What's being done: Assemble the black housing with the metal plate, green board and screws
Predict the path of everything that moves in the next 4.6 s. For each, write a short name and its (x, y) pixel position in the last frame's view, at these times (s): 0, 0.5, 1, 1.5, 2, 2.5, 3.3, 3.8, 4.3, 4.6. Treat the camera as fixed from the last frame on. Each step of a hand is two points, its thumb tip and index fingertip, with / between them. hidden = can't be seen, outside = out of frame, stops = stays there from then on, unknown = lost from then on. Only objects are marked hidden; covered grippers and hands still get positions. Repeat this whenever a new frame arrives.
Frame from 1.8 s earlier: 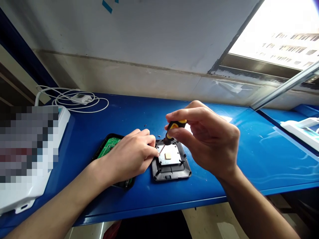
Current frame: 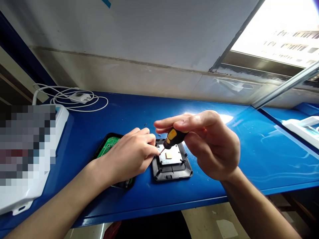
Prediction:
yellow and black screwdriver: (171, 139) (172, 135) (173, 131) (171, 135) (192, 116) (181, 125) stops
green circuit board: (109, 149) (109, 149) (109, 149) (109, 149) (109, 149) (109, 149) (136, 181) (126, 186) (118, 193) (152, 130)
black housing shell: (113, 161) (113, 161) (113, 161) (113, 161) (113, 161) (113, 161) (136, 175) (134, 174) (132, 169) (137, 170)
left hand: (153, 149)/(155, 160) (153, 150)/(153, 161) (152, 151)/(151, 162) (153, 149)/(156, 160) (141, 128)/(148, 135) (106, 176)/(119, 132) (128, 189)/(131, 137) (126, 189)/(130, 139) (128, 190)/(126, 133) (132, 195)/(123, 128)
right hand: (181, 141)/(177, 127) (170, 138)/(177, 126) (173, 132)/(179, 119) (168, 144)/(175, 125) (188, 101)/(191, 93) (176, 117)/(178, 113) (157, 192)/(156, 162) (157, 194)/(150, 158) (156, 168)/(143, 146) (167, 139)/(166, 116)

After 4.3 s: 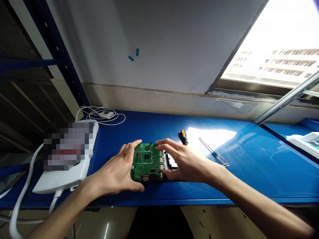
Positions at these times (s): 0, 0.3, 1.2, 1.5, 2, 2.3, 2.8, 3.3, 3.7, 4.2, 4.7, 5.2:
green circuit board: (148, 162) (161, 137) (188, 129) (184, 130) (182, 131) (182, 131) (193, 131) (187, 125) (193, 128) (190, 130) (185, 128) (182, 129)
left hand: (142, 186)/(141, 141) (145, 189)/(140, 137) (156, 146)/(164, 113) (156, 147)/(165, 115) (158, 148)/(165, 116) (157, 151)/(164, 117) (163, 147)/(176, 122) (164, 146)/(160, 108) (172, 158)/(165, 112) (174, 160)/(168, 114) (165, 151)/(161, 113) (162, 149)/(159, 113)
right hand: (163, 169)/(154, 151) (172, 147)/(170, 129) (175, 152)/(178, 120) (171, 150)/(178, 119) (172, 150)/(181, 118) (171, 150)/(187, 115) (167, 151)/(194, 121) (170, 161)/(198, 120) (167, 167)/(183, 120) (168, 159)/(182, 118) (171, 149)/(192, 115) (172, 148)/(191, 114)

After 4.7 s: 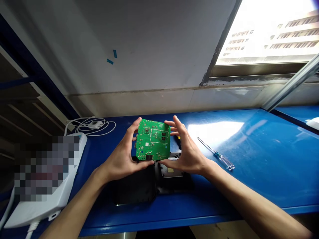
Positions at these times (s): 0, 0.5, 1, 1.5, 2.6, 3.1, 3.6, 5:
green circuit board: (153, 141) (153, 140) (154, 139) (153, 141) (147, 142) (135, 155) (133, 170) (135, 179)
left hand: (152, 161)/(141, 118) (150, 158)/(141, 118) (149, 154)/(141, 119) (153, 153)/(150, 120) (156, 168)/(145, 119) (135, 178)/(123, 126) (129, 189)/(121, 145) (123, 206)/(126, 158)
right hand: (160, 158)/(175, 116) (161, 156)/(174, 115) (161, 154)/(175, 117) (158, 158)/(166, 130) (155, 165)/(159, 127) (156, 172)/(158, 131) (157, 178)/(150, 140) (157, 185)/(146, 143)

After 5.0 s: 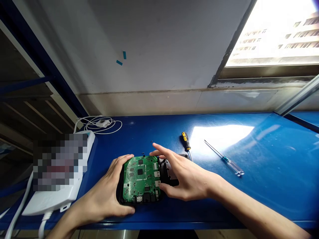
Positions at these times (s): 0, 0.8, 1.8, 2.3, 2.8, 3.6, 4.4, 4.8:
yellow and black screwdriver: (187, 144) (187, 144) (187, 144) (187, 144) (187, 144) (185, 139) (187, 138) (190, 138)
green circuit board: (141, 179) (141, 183) (142, 184) (141, 184) (134, 186) (159, 190) stops
black housing shell: (140, 184) (140, 185) (141, 186) (141, 186) (138, 187) (147, 187) stops
left hand: (129, 204)/(133, 157) (128, 207)/(135, 159) (127, 213)/(139, 166) (131, 211)/(137, 160) (135, 213)/(137, 159) (128, 203)/(137, 170) (160, 202)/(164, 156) (167, 189)/(169, 151)
right hand: (163, 186)/(154, 144) (161, 179)/(150, 153) (161, 170)/(151, 162) (148, 166)/(146, 158) (146, 162)/(145, 159) (179, 138)/(183, 132) (178, 133)/(184, 129) (177, 132)/(182, 123)

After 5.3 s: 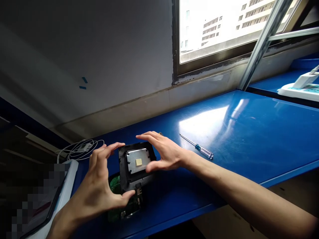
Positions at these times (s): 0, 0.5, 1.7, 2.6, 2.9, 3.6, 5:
black cover with metal plate: (138, 165) (120, 164) (134, 164) (118, 185) (120, 191) (124, 192) (125, 194)
left hand: (129, 182)/(120, 144) (110, 184)/(93, 147) (136, 175)/(128, 142) (113, 216)/(90, 159) (104, 221)/(99, 170) (110, 221)/(110, 174) (115, 231)/(119, 175)
right hand: (142, 173)/(136, 137) (140, 182)/(131, 133) (142, 184)/(133, 141) (137, 211)/(123, 146) (134, 220)/(118, 154) (137, 219)/(120, 160) (139, 225)/(122, 166)

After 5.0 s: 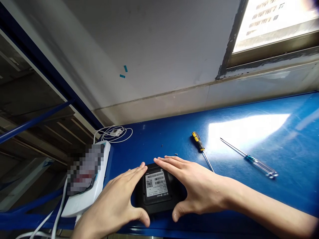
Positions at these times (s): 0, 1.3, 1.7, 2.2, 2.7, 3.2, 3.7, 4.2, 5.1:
yellow and black screwdriver: (199, 144) (199, 144) (199, 144) (199, 144) (196, 134) (189, 131) (189, 133) (183, 141) (181, 143)
small screw: (176, 154) (176, 154) (176, 154) (176, 154) (176, 154) (176, 154) (176, 159) (176, 172) (171, 173)
left hand: (145, 220)/(148, 167) (148, 208)/(149, 167) (151, 209)/(150, 168) (155, 210)/(148, 170) (156, 213)/(153, 175) (157, 215)/(154, 176) (155, 213)/(153, 176) (158, 208)/(157, 173) (164, 192)/(168, 171)
right hand: (174, 226)/(154, 159) (175, 219)/(150, 156) (169, 215)/(154, 160) (169, 163)/(166, 147) (189, 128)/(187, 124) (189, 122)/(195, 116) (189, 122)/(195, 117) (182, 129)/(185, 126) (180, 130)/(184, 126)

